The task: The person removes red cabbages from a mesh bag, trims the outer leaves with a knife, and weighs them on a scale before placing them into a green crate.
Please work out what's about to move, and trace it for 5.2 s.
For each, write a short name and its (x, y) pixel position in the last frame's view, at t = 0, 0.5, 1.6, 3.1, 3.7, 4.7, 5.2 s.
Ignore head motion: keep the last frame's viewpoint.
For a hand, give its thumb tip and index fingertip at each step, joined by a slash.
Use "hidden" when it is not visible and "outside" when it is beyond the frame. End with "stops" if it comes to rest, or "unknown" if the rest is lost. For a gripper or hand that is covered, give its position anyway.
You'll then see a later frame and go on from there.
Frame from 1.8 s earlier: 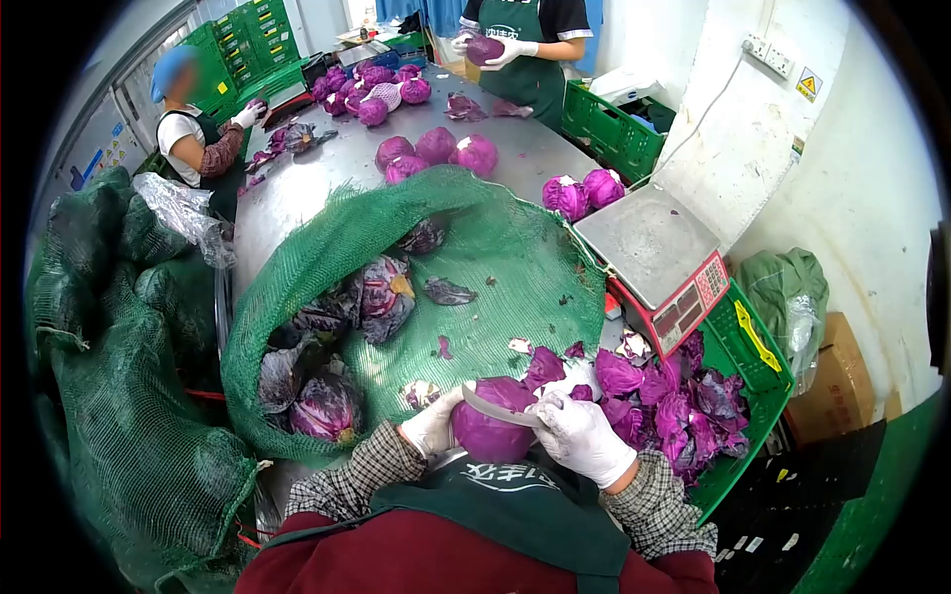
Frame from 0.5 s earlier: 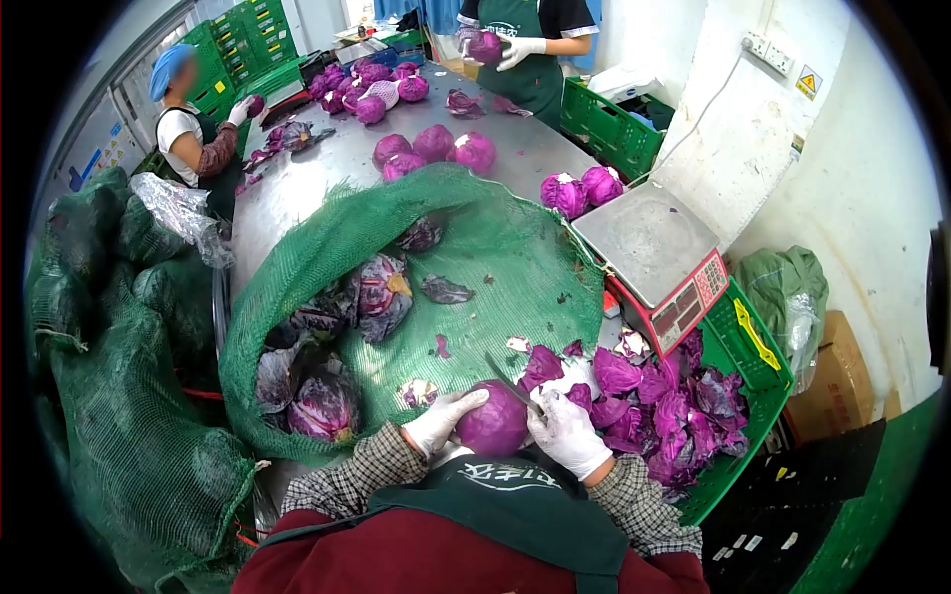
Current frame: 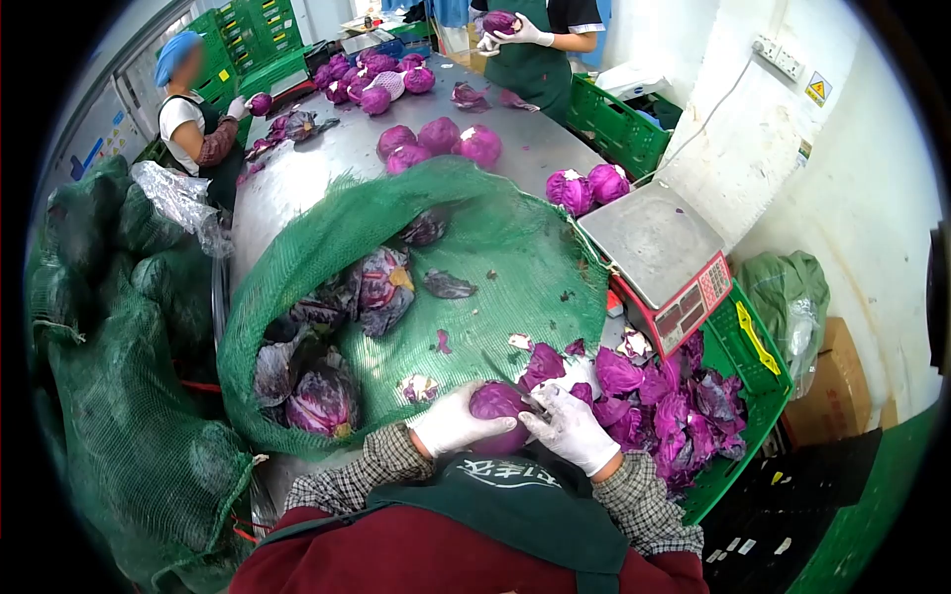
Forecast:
trimmed red cabbage: (498, 416) (500, 417) (675, 221) (669, 231) (514, 145) (368, 165) (368, 165)
red cabbage: (425, 227) (425, 227) (425, 227) (425, 227) (425, 227) (425, 227) (470, 276)
curved knife: (516, 386) (519, 380) (613, 447) hidden hidden hidden hidden
left hand: (511, 423)/(485, 387) (513, 426)/(488, 386) (679, 256)/(668, 189) (663, 288)/(672, 207) (501, 129)/(498, 144) (441, 113)/(439, 114) (453, 199)/(420, 192)
right hand: (525, 416)/(533, 401) (533, 403)/(539, 399) (585, 467)/(585, 452) (655, 414)/(673, 404) (670, 399)/(674, 393) (576, 370)/(577, 367) (573, 365)/(576, 354)

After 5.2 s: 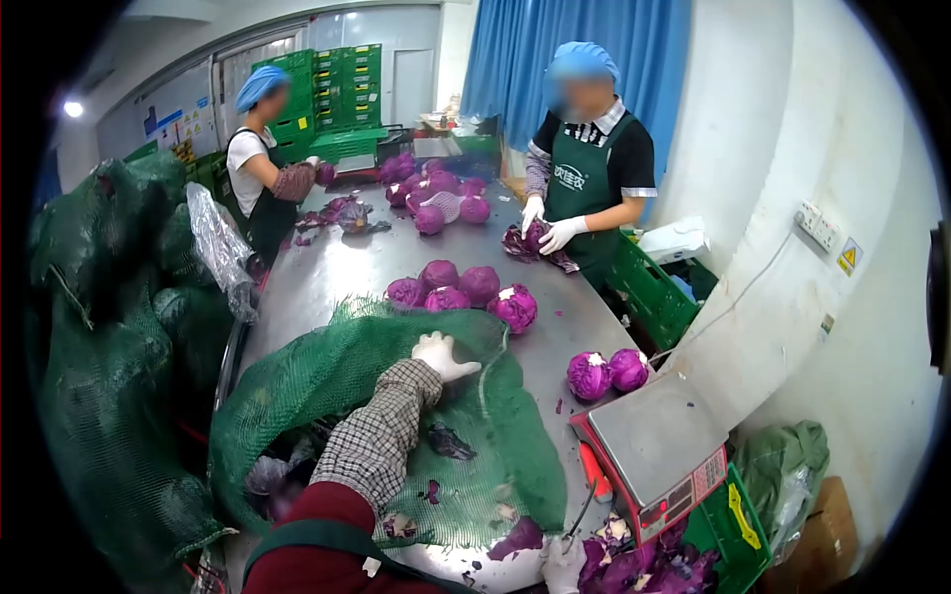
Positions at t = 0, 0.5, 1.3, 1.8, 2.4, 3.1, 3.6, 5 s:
red cabbage: (474, 445) (514, 516) (465, 566) (465, 534) (475, 529) (448, 545) (480, 557) (492, 560)
curved knife: hidden (588, 526) (536, 521) (497, 567) (502, 539) (511, 538) (509, 541) (511, 554)
left hand: (477, 368)/(447, 348) (506, 532)/(508, 475) outside/(467, 540) (474, 567)/(444, 496) (485, 556)/(451, 495) (458, 582)/(426, 520) outside/(471, 526) outside/(490, 523)
right hand: (550, 540)/(556, 532) (560, 545)/(560, 542) (515, 540)/(505, 523) (493, 586)/(498, 575) (496, 558)/(503, 555) (495, 564)/(494, 564) (497, 572)/(506, 548) (508, 579)/(535, 548)

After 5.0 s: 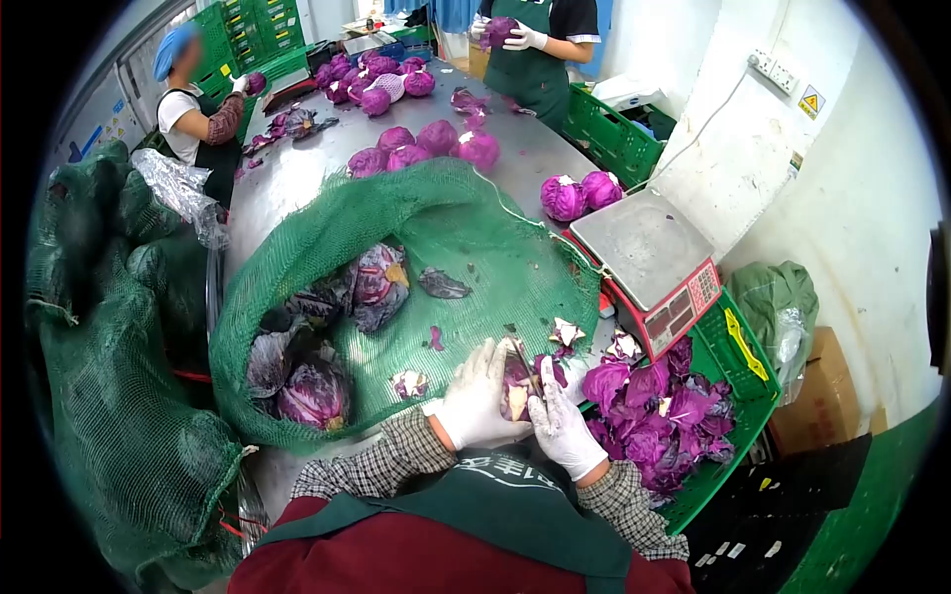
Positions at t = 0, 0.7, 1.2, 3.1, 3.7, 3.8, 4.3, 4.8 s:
red cabbage: (511, 389) (461, 394) (487, 403) hidden (487, 378) (489, 372) (465, 356) (489, 377)
curved knife: (529, 371) (718, 389) (530, 365) hidden (523, 359) (525, 358) (650, 386) (609, 381)
left hand: (527, 424)/(499, 342) (453, 427)/(432, 358) (469, 438)/(482, 367) unknown
right hand: (533, 403)/(551, 359) (704, 411)/(714, 401) (519, 398)/(524, 392) unknown

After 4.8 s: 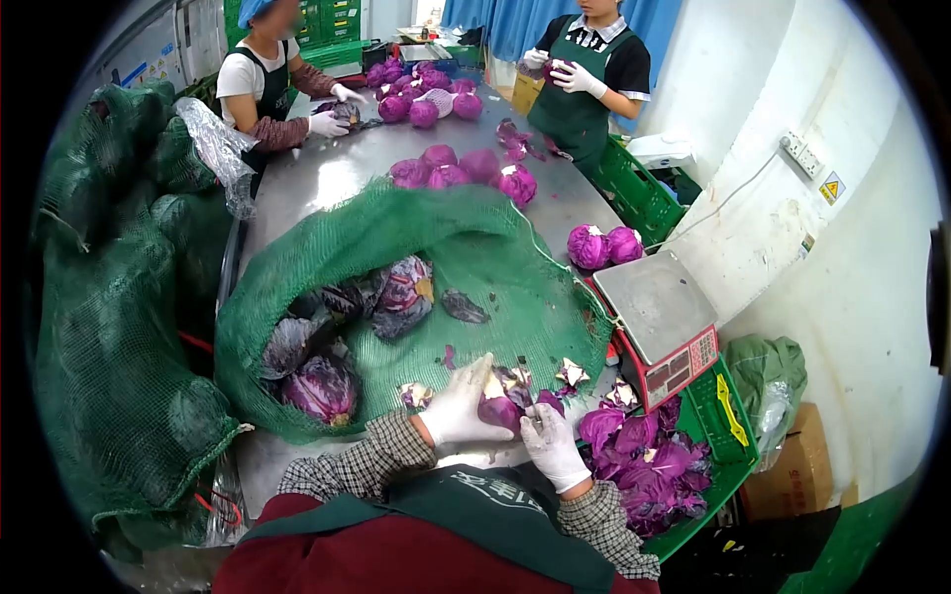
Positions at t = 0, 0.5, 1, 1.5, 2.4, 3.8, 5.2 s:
red cabbage: (501, 402) (485, 401) (487, 392) (515, 422) (538, 419) (495, 407) (495, 417)
curved knife: (608, 423) (567, 409) (522, 392) (531, 392) (545, 392) hidden (541, 397)
purple cabbage leaf: (520, 401) (621, 443) (657, 464) (657, 464) (657, 464) (657, 464) hidden
left hand: (508, 431)/(486, 356) (494, 416)/(473, 362) (497, 388)/(474, 354) (502, 446)/(527, 379) (544, 449)/(531, 385) (483, 433)/(495, 370) (479, 452)/(475, 372)
right hand: (521, 420)/(528, 412) (646, 455)/(651, 452) (510, 412)/(522, 405) (588, 425)/(602, 406) (550, 419)/(552, 419) (524, 422)/(529, 410) (521, 422)/(526, 407)

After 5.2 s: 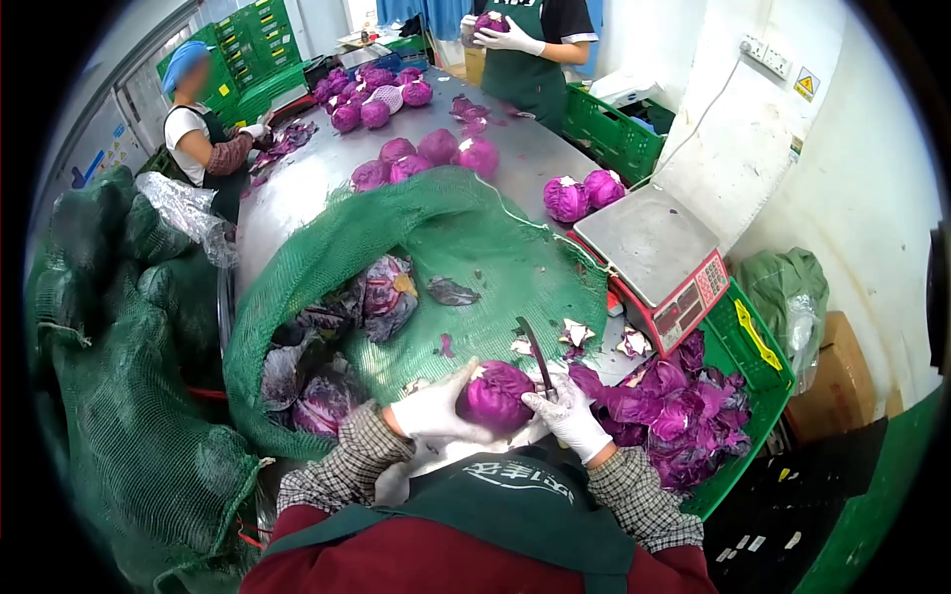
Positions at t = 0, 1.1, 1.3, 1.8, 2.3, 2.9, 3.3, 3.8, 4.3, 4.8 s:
red cabbage: (496, 398) (488, 393) (496, 384) (515, 390) (519, 384) (459, 397) (505, 412) (470, 387) stops
curved knife: (541, 367) (545, 373) (540, 375) hidden hidden hidden (600, 380) (531, 374) (539, 364) (529, 358)
left hand: (485, 437)/(467, 356) (476, 411)/(479, 362) (502, 419)/(470, 352) (529, 424)/(489, 355) (541, 415)/(501, 357) (460, 429)/(449, 377) (490, 445)/(495, 371) (465, 375)/(463, 359) (450, 378)/(460, 357) (433, 371)/(475, 349)
right hand: (525, 398)/(529, 380) (528, 406)/(529, 376) (529, 411)/(528, 384) (543, 407)/(543, 374) (539, 390)/(547, 366) (656, 400)/(657, 403) (592, 405)/(593, 391) (514, 406)/(514, 390) (507, 397)/(515, 380) (516, 405)/(518, 380)

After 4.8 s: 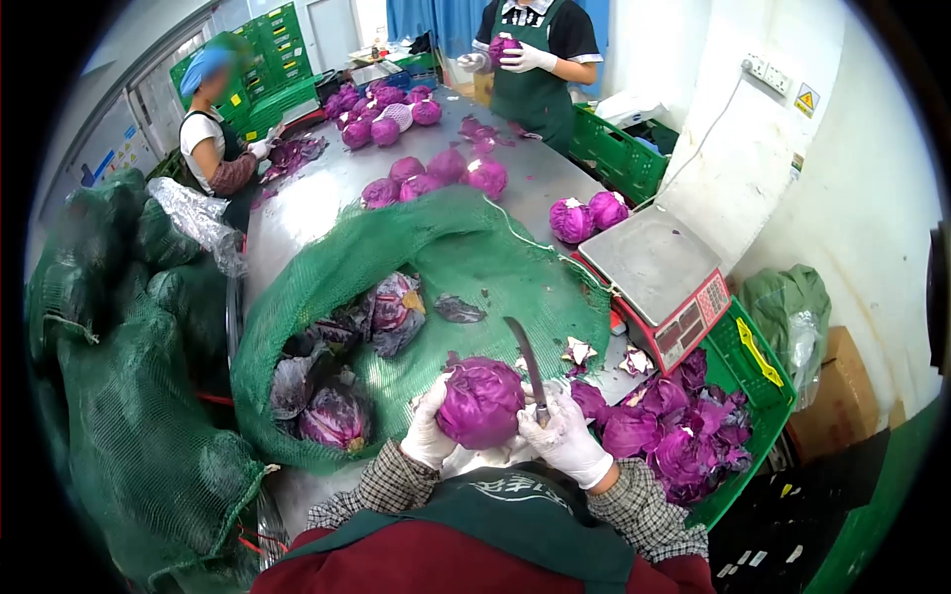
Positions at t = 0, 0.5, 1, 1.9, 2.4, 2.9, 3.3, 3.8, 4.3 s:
red cabbage: (480, 402) (452, 379) (474, 391) (456, 387) (474, 391) (478, 408) (478, 415) (478, 412) (486, 433)
curved knife: (533, 374) (649, 388) (619, 380) (557, 362) (533, 379) (529, 421) (540, 394) (561, 380) (531, 418)
left hand: (441, 385)/(481, 365) (474, 396)/(475, 358) (435, 369)/(491, 363) (472, 404)/(479, 357) (444, 375)/(490, 372) (452, 390)/(505, 380) (443, 399)/(481, 390) (504, 432)/(518, 397) (484, 409)/(512, 409)
right hand: (520, 419)/(522, 395) (640, 417)/(643, 400) (499, 418)/(495, 392) (543, 406)/(548, 373) (526, 406)/(524, 395) (512, 433)/(511, 406) (543, 428)/(541, 411) (549, 419)/(550, 376) (528, 446)/(526, 424)

